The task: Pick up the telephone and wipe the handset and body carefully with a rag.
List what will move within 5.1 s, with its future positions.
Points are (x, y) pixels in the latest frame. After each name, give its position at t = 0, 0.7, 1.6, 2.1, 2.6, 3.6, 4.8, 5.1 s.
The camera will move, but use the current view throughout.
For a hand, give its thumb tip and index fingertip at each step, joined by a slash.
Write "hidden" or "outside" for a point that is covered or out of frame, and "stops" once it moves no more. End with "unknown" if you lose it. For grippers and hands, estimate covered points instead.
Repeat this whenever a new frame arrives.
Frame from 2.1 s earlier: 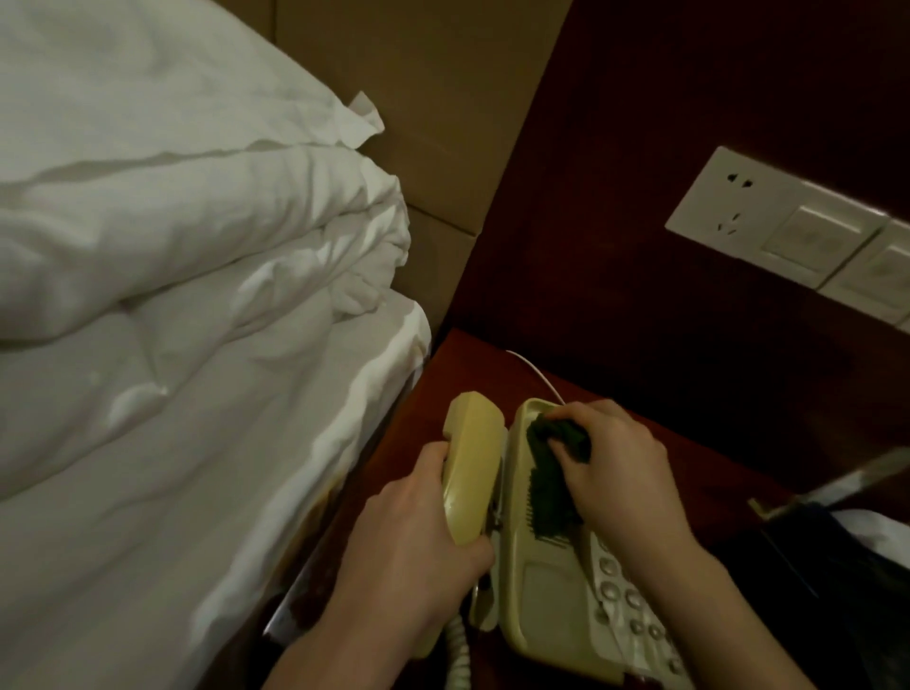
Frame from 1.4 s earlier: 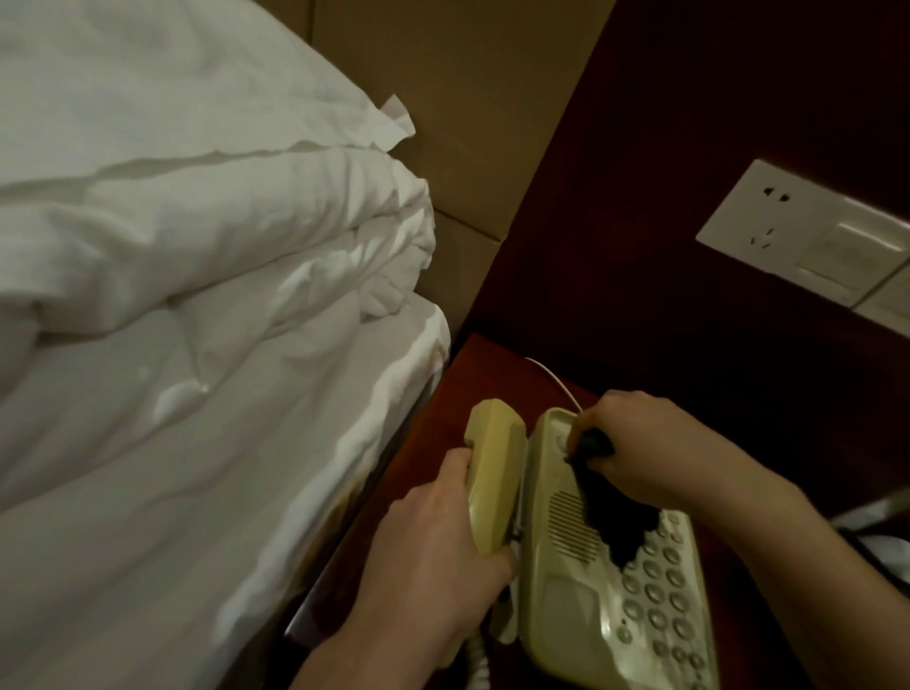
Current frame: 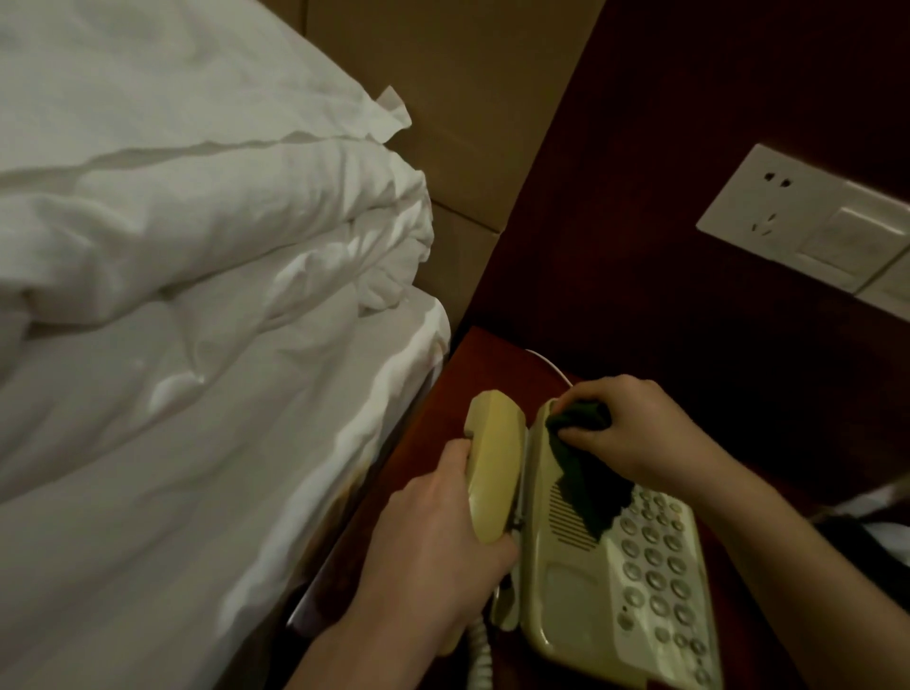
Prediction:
dark green rag: (587, 469) (580, 452) (578, 453) (608, 489) (604, 476) (578, 448) (585, 476) (596, 578)
right hand: (558, 422)/(548, 406) (574, 410)/(560, 387) (571, 417)/(554, 393) (589, 436)/(575, 417) (571, 433)/(548, 422) (585, 405)/(574, 393) (561, 424)/(553, 403) (558, 536)/(544, 488)

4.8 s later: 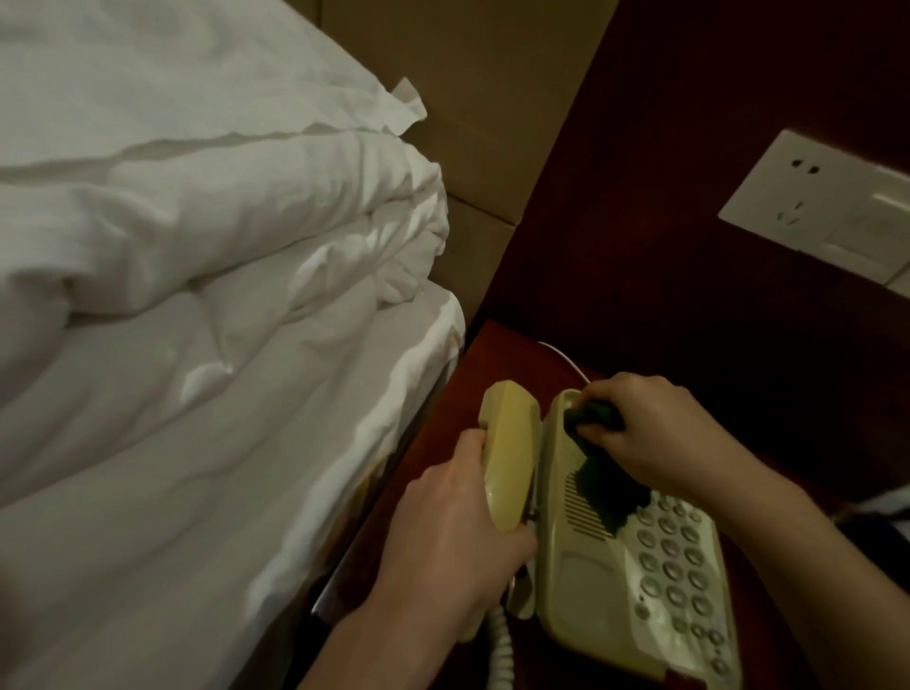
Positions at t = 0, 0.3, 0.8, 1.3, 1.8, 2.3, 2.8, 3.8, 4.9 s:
yellow telephone handset: (500, 502) (500, 503) (498, 506) (519, 504) (535, 526) (528, 540) (561, 546) (538, 541) (535, 546)
dark green rag: (604, 469) (618, 571) (580, 588) (745, 526) (732, 584) (788, 598) (699, 484) (601, 420) (709, 479)
left hand: (540, 521)/(515, 443) (536, 515)/(514, 445) (539, 525)/(515, 441) (561, 531)/(546, 457) (572, 548)/(560, 479) (582, 570)/(538, 471) (613, 631)/(568, 486) (594, 580)/(553, 478) (598, 577)/(552, 486)
right hand: (579, 417)/(571, 396) (578, 529)/(564, 481) (564, 539)/(556, 488) (777, 485)/(779, 452) (779, 554)/(740, 523) (833, 547)/(813, 516) (693, 497)/(682, 439) (594, 411)/(591, 380) (700, 468)/(690, 441)

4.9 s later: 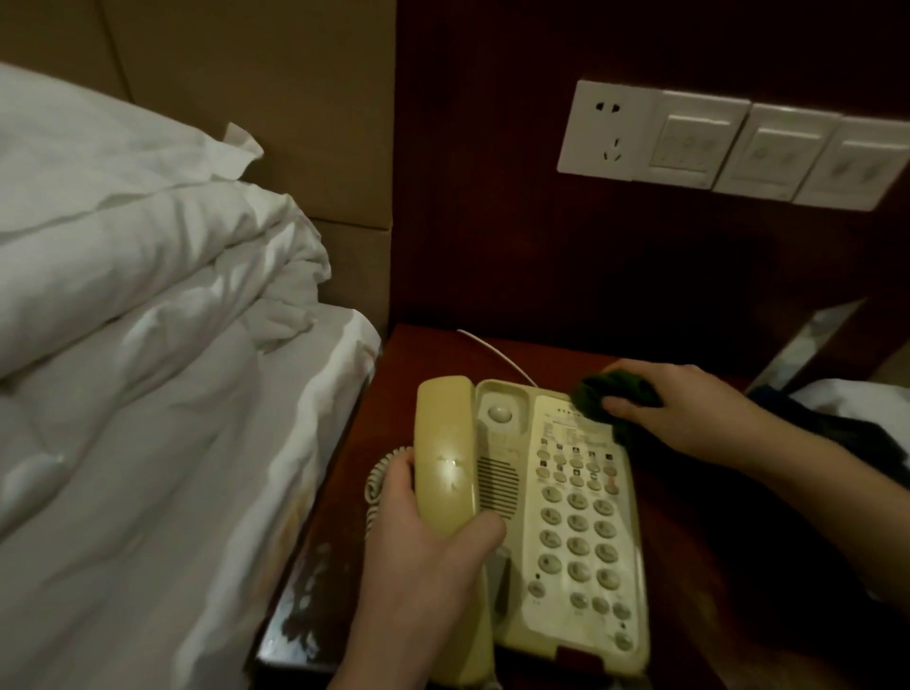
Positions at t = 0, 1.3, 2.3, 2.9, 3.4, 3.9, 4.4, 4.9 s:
yellow telephone handset: (451, 519) (469, 512) (468, 519) stops
dark green rag: (614, 405) (560, 403) (580, 421) (578, 426) (648, 454) (649, 465) (660, 508) (650, 491)
left hand: (507, 527)/(459, 460) (508, 538)/(492, 467) (504, 538)/(492, 475) (508, 540)/(494, 472) (507, 538)/(492, 473) (507, 539)/(494, 480) stops
right hand: (603, 398)/(592, 376) (558, 400)/(543, 365) (581, 419)/(552, 380) (574, 425)/(546, 386) (636, 452)/(625, 415) (637, 443)/(634, 428) (640, 496)/(636, 490) (631, 479)/(634, 460)

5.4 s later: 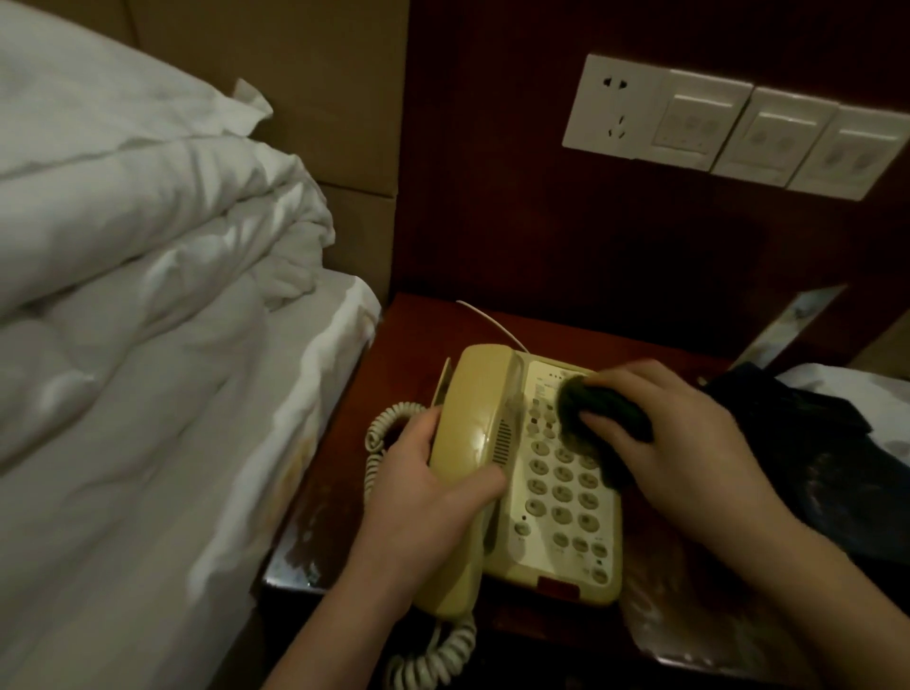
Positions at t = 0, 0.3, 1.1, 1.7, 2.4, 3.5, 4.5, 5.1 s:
dark green rag: (597, 421) (582, 421) (611, 426) (561, 501) (574, 495) (586, 574) (603, 444) (612, 430)
right hand: (589, 415)/(579, 375) (566, 413)/(545, 376) (601, 430)/(571, 394) (529, 498)/(499, 453) (552, 479)/(526, 427) (571, 633)/(550, 542) (598, 432)/(600, 394) (604, 407)/(612, 386)

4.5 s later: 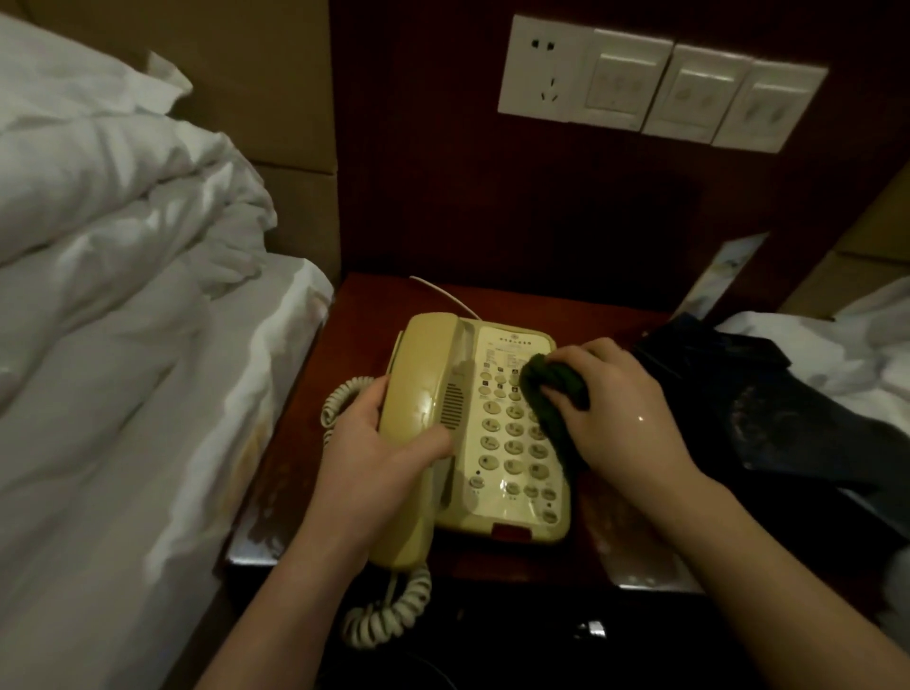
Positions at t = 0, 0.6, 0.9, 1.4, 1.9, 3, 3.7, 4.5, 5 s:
yellow telephone handset: (409, 431) (411, 432) (412, 434) (411, 436) (414, 439) (345, 420) (335, 408) (332, 420) (339, 426)
dark green rag: (552, 400) (561, 386) (570, 514) (561, 360) (572, 412) (417, 551) (420, 553) (410, 445) (422, 423)
left hand: (453, 443)/(436, 389) (455, 449)/(438, 394) (445, 452)/(433, 398) (446, 455)/(435, 398) (452, 457)/(437, 398) (375, 436)/(397, 389) (371, 425)/(373, 374) (376, 436)/(356, 368) (389, 424)/(351, 386)
right hand: (547, 388)/(547, 353) (551, 365)/(558, 344) (549, 493)/(567, 476) (554, 331)/(557, 322) (562, 380)/(562, 371) (453, 592)/(406, 530) (432, 625)/(402, 549) (399, 399)/(400, 358) (407, 392)/(396, 356)

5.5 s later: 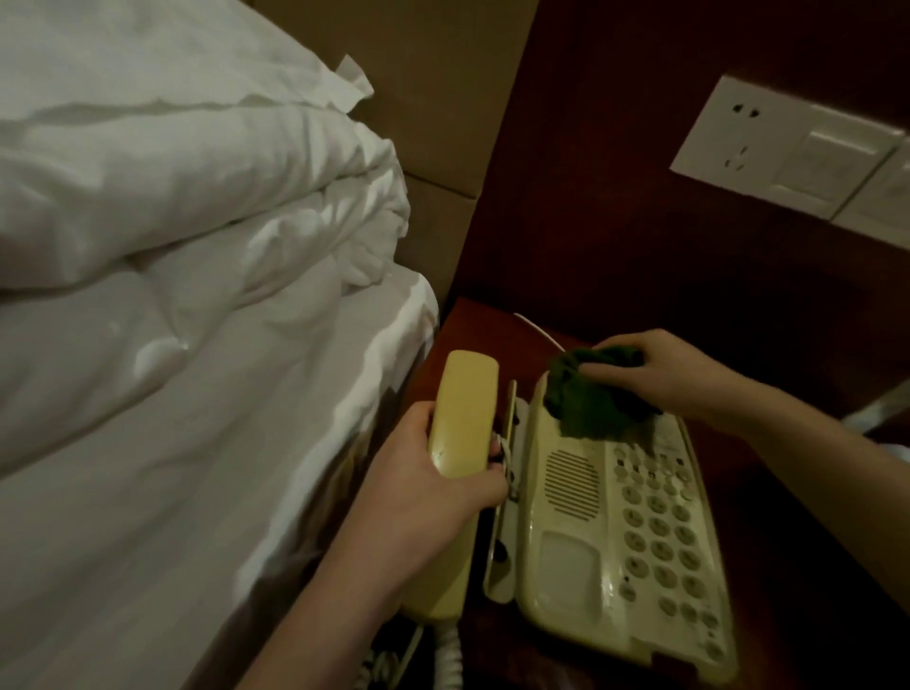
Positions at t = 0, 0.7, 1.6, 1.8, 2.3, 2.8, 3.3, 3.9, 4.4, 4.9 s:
yellow telephone handset: (455, 474) (465, 477) (436, 456) (430, 454) (428, 485) (443, 482) (424, 460) (421, 455) (447, 474) (423, 464)
dark green rag: (594, 394) (643, 412) (505, 434) (499, 409) (573, 429) (533, 447) (513, 474) (502, 585) (558, 372) (526, 408)
left hand: (514, 488)/(487, 427) (517, 488)/(490, 433) (487, 449)/(460, 420) (482, 446)/(455, 409) (498, 478)/(455, 426) (503, 496)/(489, 434) (474, 477)/(481, 424) (460, 485)/(483, 418) (512, 469)/(450, 423) (475, 450)/(418, 407)
right hand: (584, 363)/(579, 360) (641, 380)/(628, 377) (480, 411)/(491, 390) (481, 388)/(497, 359) (580, 390)/(570, 364) (530, 420)/(534, 389) (506, 453)/(507, 413) (462, 600)/(443, 524) (541, 337)/(540, 307) (519, 405)/(473, 394)

